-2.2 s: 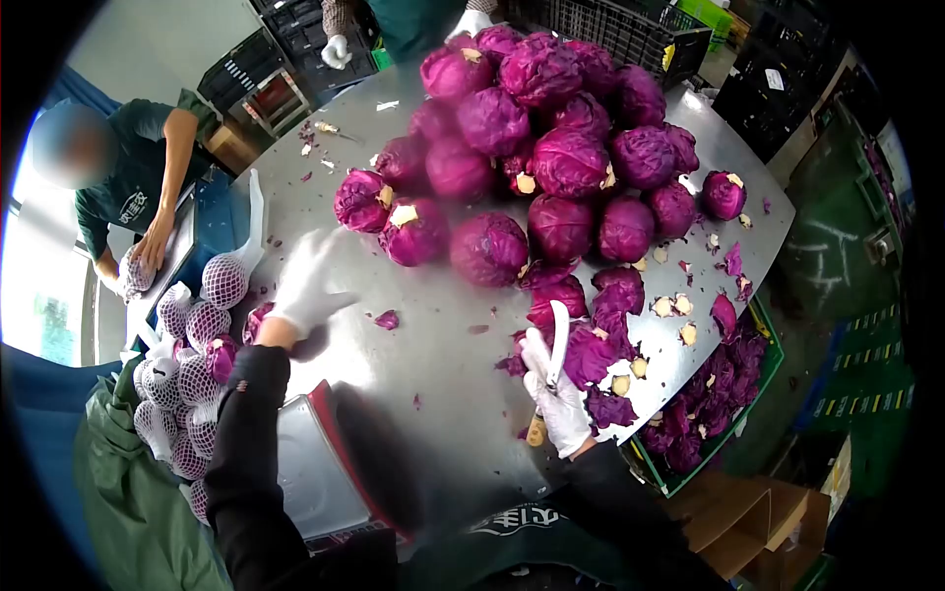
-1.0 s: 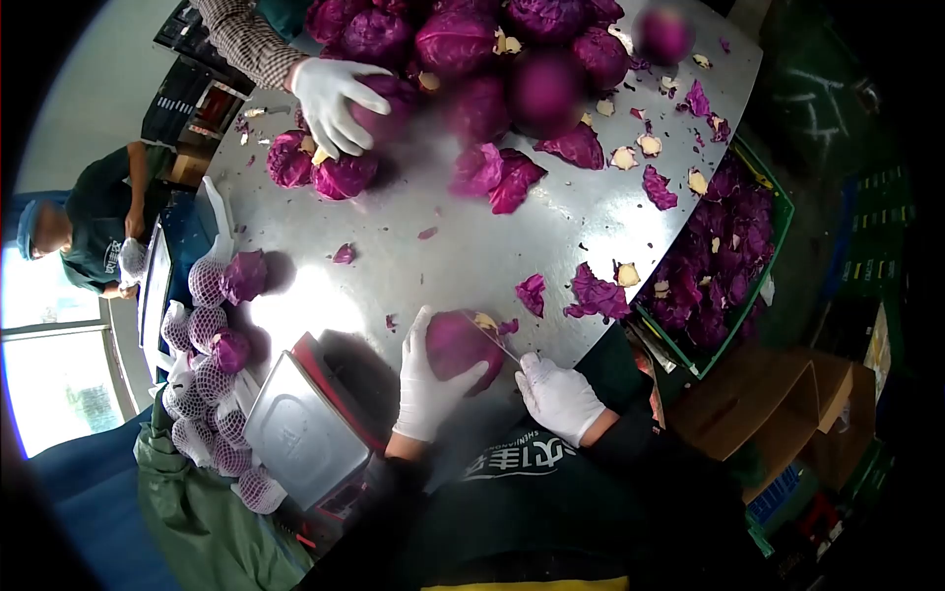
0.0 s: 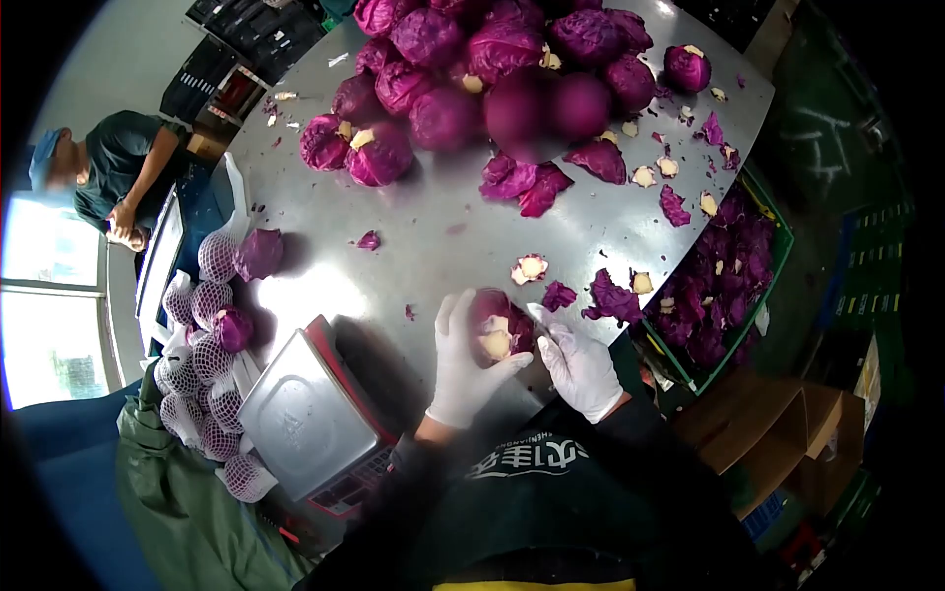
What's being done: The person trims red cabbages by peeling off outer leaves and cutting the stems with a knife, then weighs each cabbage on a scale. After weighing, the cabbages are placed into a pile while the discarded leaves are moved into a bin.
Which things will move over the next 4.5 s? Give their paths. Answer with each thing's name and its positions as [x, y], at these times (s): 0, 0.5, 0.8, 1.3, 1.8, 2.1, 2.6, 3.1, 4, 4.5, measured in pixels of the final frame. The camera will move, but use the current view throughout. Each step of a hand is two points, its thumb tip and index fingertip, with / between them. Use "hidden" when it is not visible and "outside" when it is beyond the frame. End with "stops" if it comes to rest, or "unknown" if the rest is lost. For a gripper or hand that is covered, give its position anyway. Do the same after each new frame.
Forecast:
curved knife with wooden handle: [540, 327] [521, 329] [524, 314] [533, 312] [542, 310] [520, 308] [509, 317] [499, 326] [529, 328] [520, 328]
round red cabbage: [495, 329] [488, 319] [491, 311] [491, 329] [503, 308] [499, 303] [510, 317] [486, 343] [487, 332] [488, 324]
large purple cabbage leaf: hidden hidden hidden [534, 270] [608, 214] stops
crinkled purple cabbage leaf: hidden hidden hidden hidden hidden hidden [523, 249] [570, 225] [650, 185] [650, 185]
left hand: [522, 359]/[464, 292] [526, 352]/[479, 288] [526, 340]/[484, 282] [504, 373]/[455, 297] [527, 330]/[471, 271] [525, 326]/[471, 263] [522, 351]/[489, 276] [490, 372]/[468, 314] [469, 340]/[459, 322] [517, 353]/[464, 292]
right hand: [540, 343]/[534, 303] [526, 340]/[522, 290] [525, 323]/[520, 280] [561, 252]/[558, 251] [543, 314]/[537, 269] [519, 308]/[518, 263] [523, 228]/[536, 211] [496, 369]/[480, 298] [495, 353]/[496, 291] [522, 338]/[520, 288]

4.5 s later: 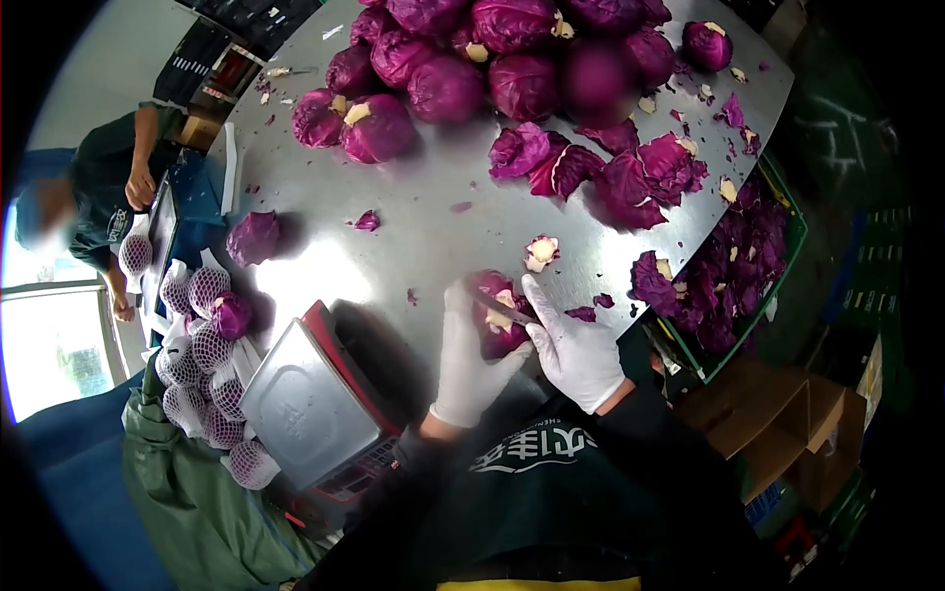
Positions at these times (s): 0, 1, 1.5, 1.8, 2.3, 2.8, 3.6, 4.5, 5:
curved knife with wooden handle: [529, 321] [549, 303] [560, 294] [566, 329] [574, 321] [581, 326] hidden [551, 305] [567, 253]
round red cabbage: [495, 315] [506, 314] [504, 326] [505, 323] [505, 319] [506, 323] [511, 325] [520, 330] [503, 329]
magenta cabbage leaf: hidden [521, 268] [540, 205] stops
left hand: [525, 345]/[469, 280] [535, 346]/[477, 286] [517, 365]/[482, 295] [520, 360]/[485, 298] [520, 358]/[486, 296] [519, 359]/[488, 297] [520, 364]/[495, 302] [529, 368]/[514, 302] [501, 375]/[489, 307]
right hand: [531, 330]/[530, 278] [537, 260]/[534, 258] [532, 300]/[533, 249] [578, 341]/[569, 321] [586, 329]/[587, 319] [591, 338]/[595, 327] [595, 276]/[595, 248] [526, 328]/[530, 288] [563, 261]/[568, 249]

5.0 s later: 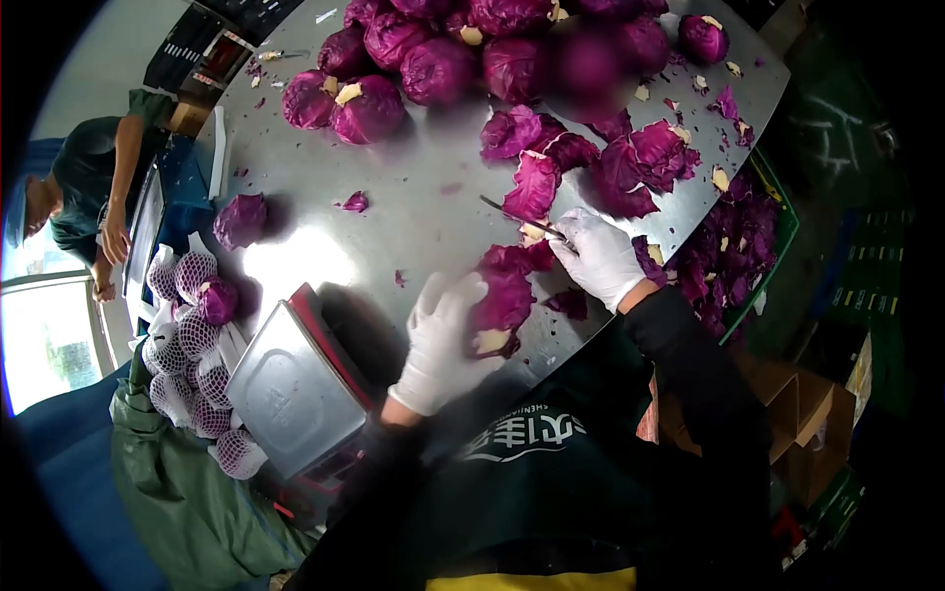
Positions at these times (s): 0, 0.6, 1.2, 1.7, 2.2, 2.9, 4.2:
curved knife with wooden handle: [558, 235] [586, 190] [597, 190] [519, 271] [489, 322] [514, 270] [517, 204]
round red cabbage: [493, 310] [436, 324] [436, 326] [423, 312] [434, 320] [423, 316] [309, 218]
broad purple cabbage leaf: [517, 260] hidden hidden [628, 194] stops
thin purple cabbage leaf: hidden hidden [546, 194] [576, 195] [576, 195] [576, 195] hidden
left hand: [490, 358]/[479, 287] [449, 337]/[419, 282] [442, 351]/[399, 279] [391, 313]/[395, 273] [375, 304]/[432, 275] [355, 295]/[428, 262] [320, 190]/[302, 185]
right hand: [554, 242]/[559, 231] [575, 203]/[585, 165] [573, 197]/[571, 211] [504, 294]/[501, 276] [474, 318]/[432, 277] [476, 311]/[460, 254] [495, 227]/[491, 185]

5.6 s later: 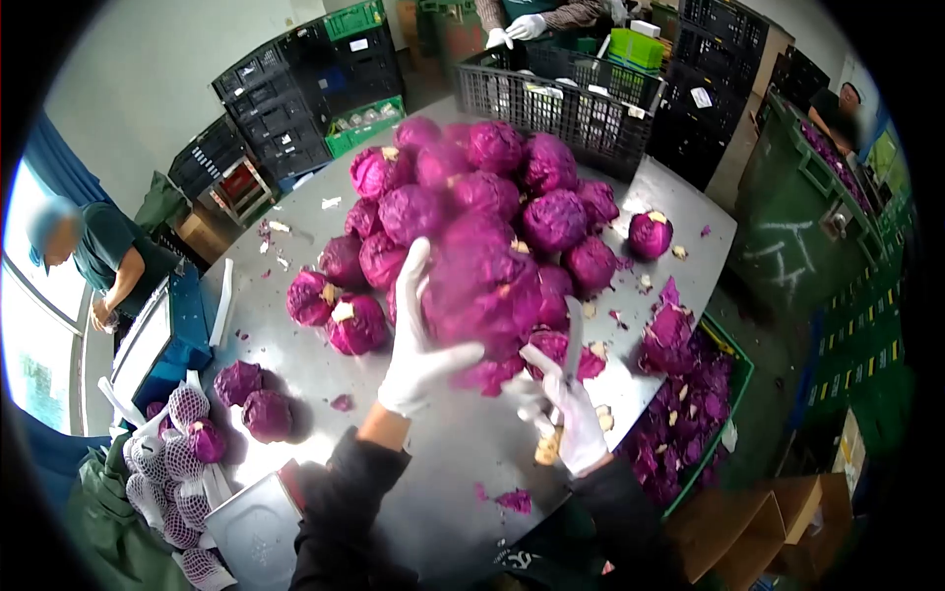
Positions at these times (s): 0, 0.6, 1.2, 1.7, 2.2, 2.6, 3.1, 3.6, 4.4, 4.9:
curved knife with wooden handle: [569, 377] [501, 497] [478, 519] [463, 506] [463, 495] [473, 515] [462, 521] [469, 511] [480, 495] [508, 455]
leafy red cabbage: [480, 293] [440, 503] [431, 506] [418, 512] [422, 514] [435, 519] [436, 511] [443, 513] [444, 496] [457, 508]
left hand: [481, 354]/[424, 245] [450, 527]/[419, 467] [438, 519]/[405, 470] [432, 541]/[400, 481] [420, 548]/[405, 487] [456, 537]/[415, 493] [459, 528]/[415, 490] [460, 528]/[445, 496] [462, 512]/[416, 475] [470, 528]/[435, 491]
right hand: [554, 369]/[529, 357] [476, 509]/[479, 486] [479, 533]/[482, 523] [452, 508]/[451, 496] [445, 495]/[441, 478] [472, 524]/[471, 506] [465, 527]/[462, 496] [476, 509]/[469, 501] [476, 505]/[481, 467] [505, 459]/[511, 444]

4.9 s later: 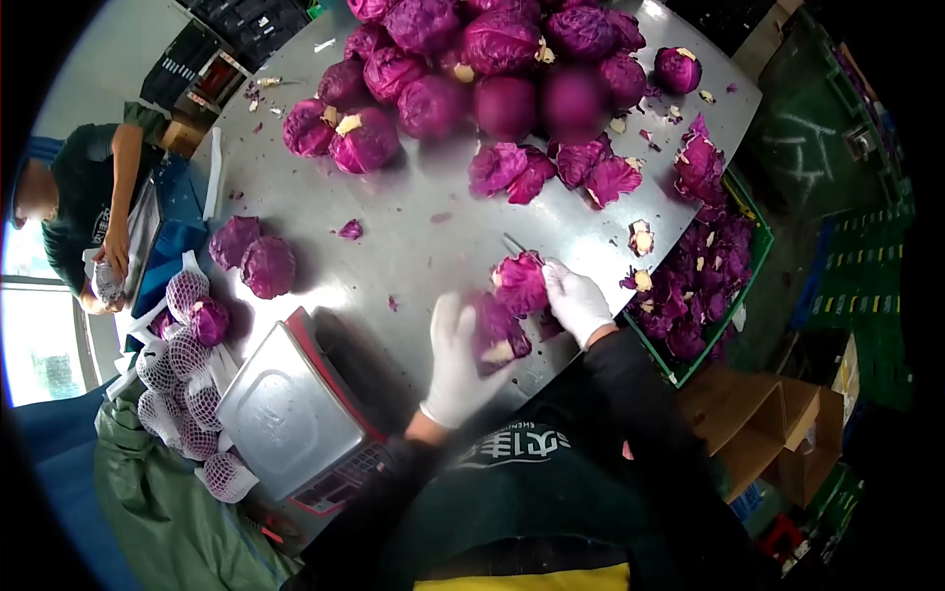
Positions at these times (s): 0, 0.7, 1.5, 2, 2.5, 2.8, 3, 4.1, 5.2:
curved knife with wooden handle: [543, 272] [514, 322] [508, 312] [505, 306] [549, 283] [521, 286] [529, 285] [611, 234] [531, 260]
leafy red cabbage: [493, 331] [466, 319] [468, 322] [448, 326] [446, 327] [479, 310] [486, 299] [516, 278] [499, 265]
curled magenta cabbage leaf: [520, 282] [521, 319] stops
small purple cabbage leaf: hidden hidden hidden hidden hidden hidden hidden [589, 239] [617, 249]
left hand: [507, 359]/[471, 304] [496, 344]/[440, 292] [476, 336]/[462, 282] [459, 346]/[428, 296] [418, 318]/[420, 305] [484, 360]/[444, 316] [488, 344]/[452, 265] [538, 314]/[479, 240] [520, 302]/[480, 227]
right hand: [541, 274]/[545, 260] [498, 326]/[506, 294] [494, 309]/[497, 286] [472, 314]/[492, 271] [528, 283]/[532, 258] [506, 309]/[499, 269] [513, 294]/[510, 258] [607, 229]/[600, 231] [512, 285]/[521, 240]

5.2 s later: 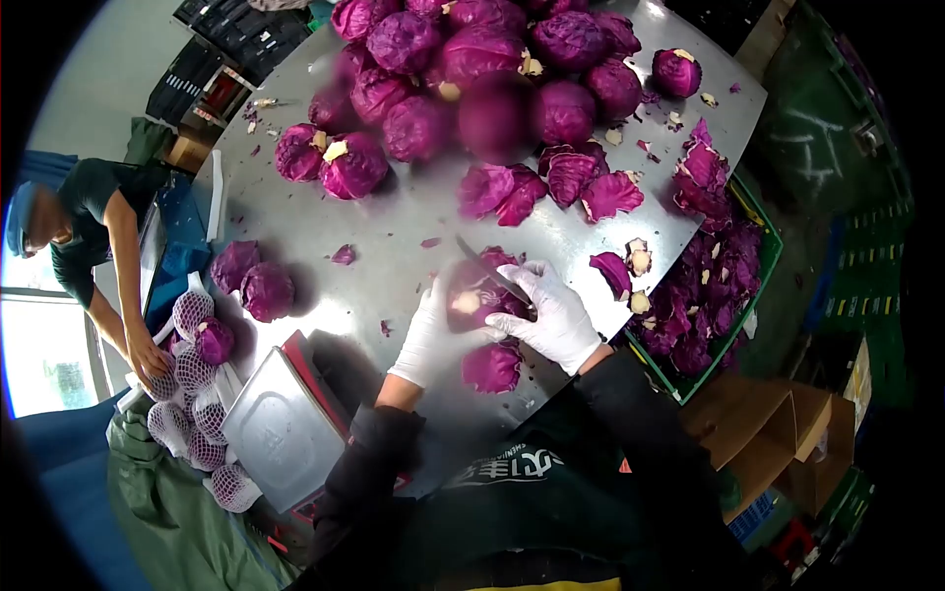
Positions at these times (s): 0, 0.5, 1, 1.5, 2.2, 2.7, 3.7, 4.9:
curved knife with wooden handle: [514, 290] [545, 291] [563, 284] [534, 294] [563, 298] [532, 319] [522, 328] [522, 323]
leafy red cabbage: [481, 295] [496, 290] [482, 287] [476, 286] [480, 317] [493, 306] [488, 339] [486, 326]
left hand: [503, 332]/[463, 256] [519, 328]/[470, 250] [503, 308]/[454, 254] [481, 303]/[455, 257] [502, 348]/[464, 277] [521, 337]/[467, 266] [502, 379]/[466, 303] [509, 358]/[447, 294]
right hand: [493, 316]/[504, 269] [512, 295]/[518, 270] [550, 295]/[557, 274] [502, 314]/[506, 253] [544, 323]/[543, 286] [529, 331]/[529, 279] [523, 343]/[513, 297] [523, 334]/[528, 284]

